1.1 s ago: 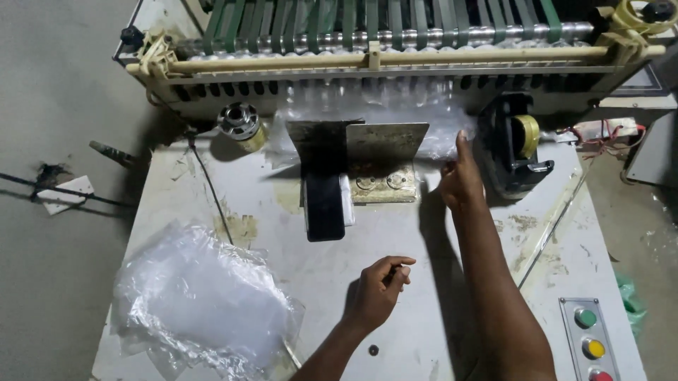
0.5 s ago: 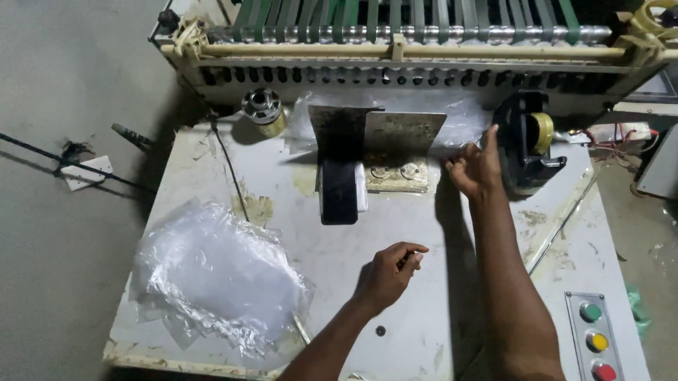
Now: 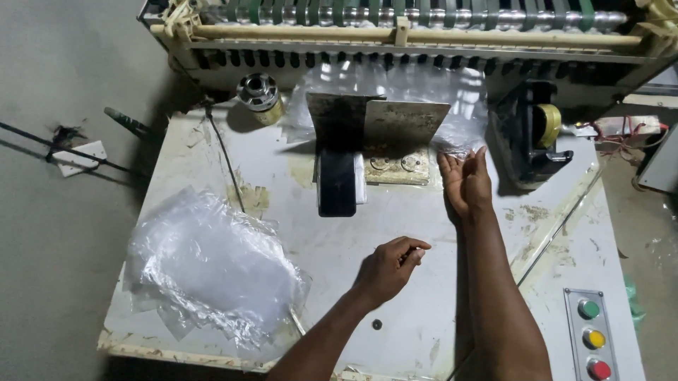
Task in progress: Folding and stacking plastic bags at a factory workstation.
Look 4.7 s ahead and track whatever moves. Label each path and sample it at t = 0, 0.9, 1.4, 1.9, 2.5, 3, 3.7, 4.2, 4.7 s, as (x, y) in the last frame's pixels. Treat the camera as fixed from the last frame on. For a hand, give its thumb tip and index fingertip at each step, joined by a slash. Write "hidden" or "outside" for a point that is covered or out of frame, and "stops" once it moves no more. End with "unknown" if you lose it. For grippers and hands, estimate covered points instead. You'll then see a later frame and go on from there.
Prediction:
stack of long clear plastic bags: (390, 97) (390, 97) (411, 101) (499, 166) (403, 321) (401, 345) (492, 274) stops
small bundle of clear plastic bags: hidden hidden hidden hidden hidden hidden (161, 335) (153, 372) (397, 270)
left hand: (420, 250)/(428, 247) (424, 251)/(432, 250) (426, 258)/(432, 256) (502, 188)/(510, 195) (382, 344)/(365, 337) (355, 327)/(357, 327) (68, 345)/(90, 346) outside (364, 298)/(350, 308)
right hand: (484, 150)/(462, 139) (492, 131)/(463, 136) (448, 113)/(451, 109) (506, 222)/(512, 215) (435, 322)/(405, 259) (433, 327)/(429, 313) outside outside (415, 284)/(406, 271)

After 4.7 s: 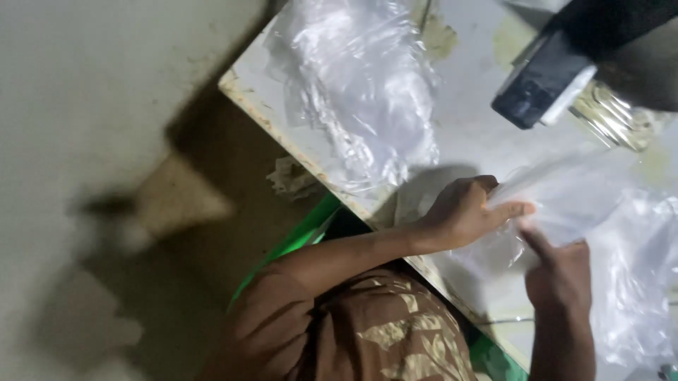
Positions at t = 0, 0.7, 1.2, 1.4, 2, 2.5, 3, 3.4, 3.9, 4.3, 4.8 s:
small bundle of clear plastic bags: (551, 206) (447, 305) (448, 303) (456, 290) (531, 243) (549, 260) (550, 249) (484, 244) (538, 261) (544, 266) (512, 239)
single clear plastic bag: hidden hidden hidden hidden hidden (375, 96) (373, 108) (406, 169) (525, 219) (513, 208) (511, 239)
left hand: (529, 207)/(490, 206) (430, 320)/(441, 314) (415, 279)/(428, 269) (439, 284)/(433, 274) (514, 229)/(535, 184) (409, 122)/(407, 121) (388, 145)/(384, 133) (415, 178)/(417, 185) (497, 233)/(512, 225) (559, 245)/(570, 246) (516, 248)/(538, 209)
right hand: (534, 230)/(529, 214) (511, 331)/(516, 333) unknown

